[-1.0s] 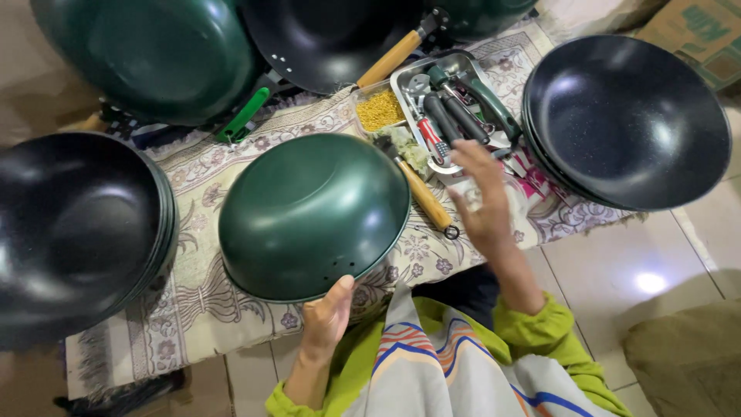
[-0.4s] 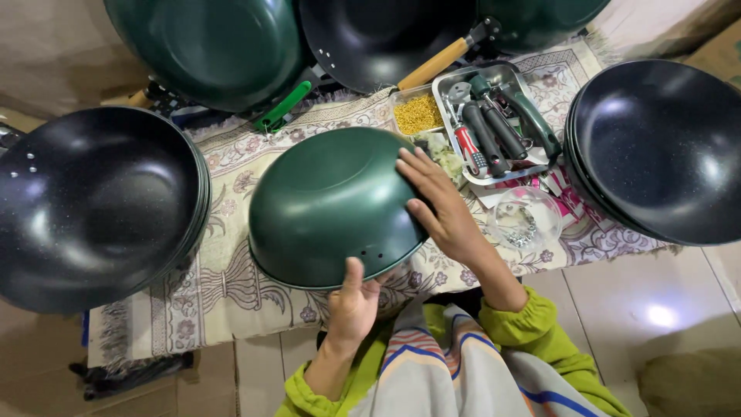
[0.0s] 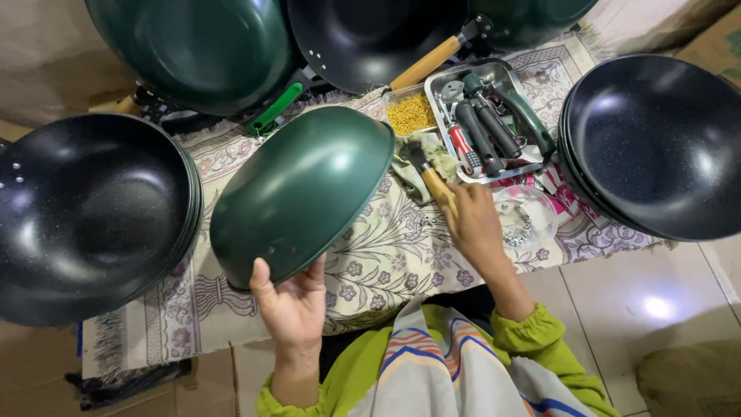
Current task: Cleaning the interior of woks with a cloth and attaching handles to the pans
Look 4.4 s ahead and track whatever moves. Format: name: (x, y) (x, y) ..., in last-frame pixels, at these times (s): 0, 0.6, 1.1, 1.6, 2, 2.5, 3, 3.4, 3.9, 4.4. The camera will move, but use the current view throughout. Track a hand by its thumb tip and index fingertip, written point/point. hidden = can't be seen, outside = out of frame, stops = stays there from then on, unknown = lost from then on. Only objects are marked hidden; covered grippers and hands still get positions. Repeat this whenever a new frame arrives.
green wok without handle: (300, 195) (316, 195) (336, 182) (343, 186) (343, 188) (339, 190) stops
wooden pan handle with metal bracket: (438, 188) (434, 195) (483, 250) (438, 316) (418, 325) (411, 328) (412, 328) (412, 327) (398, 339) (396, 341)
left hand: (258, 264)/(266, 230) (291, 260)/(296, 229) (334, 236)/(342, 213) (363, 250)/(378, 245) (376, 252)/(390, 246) (368, 246)/(366, 232) (368, 243)/(362, 227) (366, 244)/(362, 232) (352, 247)/(346, 237) (352, 248)/(348, 238)
right hand: (442, 207)/(451, 185) (437, 217)/(442, 188) (505, 269)/(486, 233) (446, 341)/(429, 289) (420, 357)/(404, 300) (408, 368)/(390, 306) (416, 362)/(394, 301) (417, 360)/(393, 302) (456, 245)/(455, 227) (432, 224)/(430, 214)

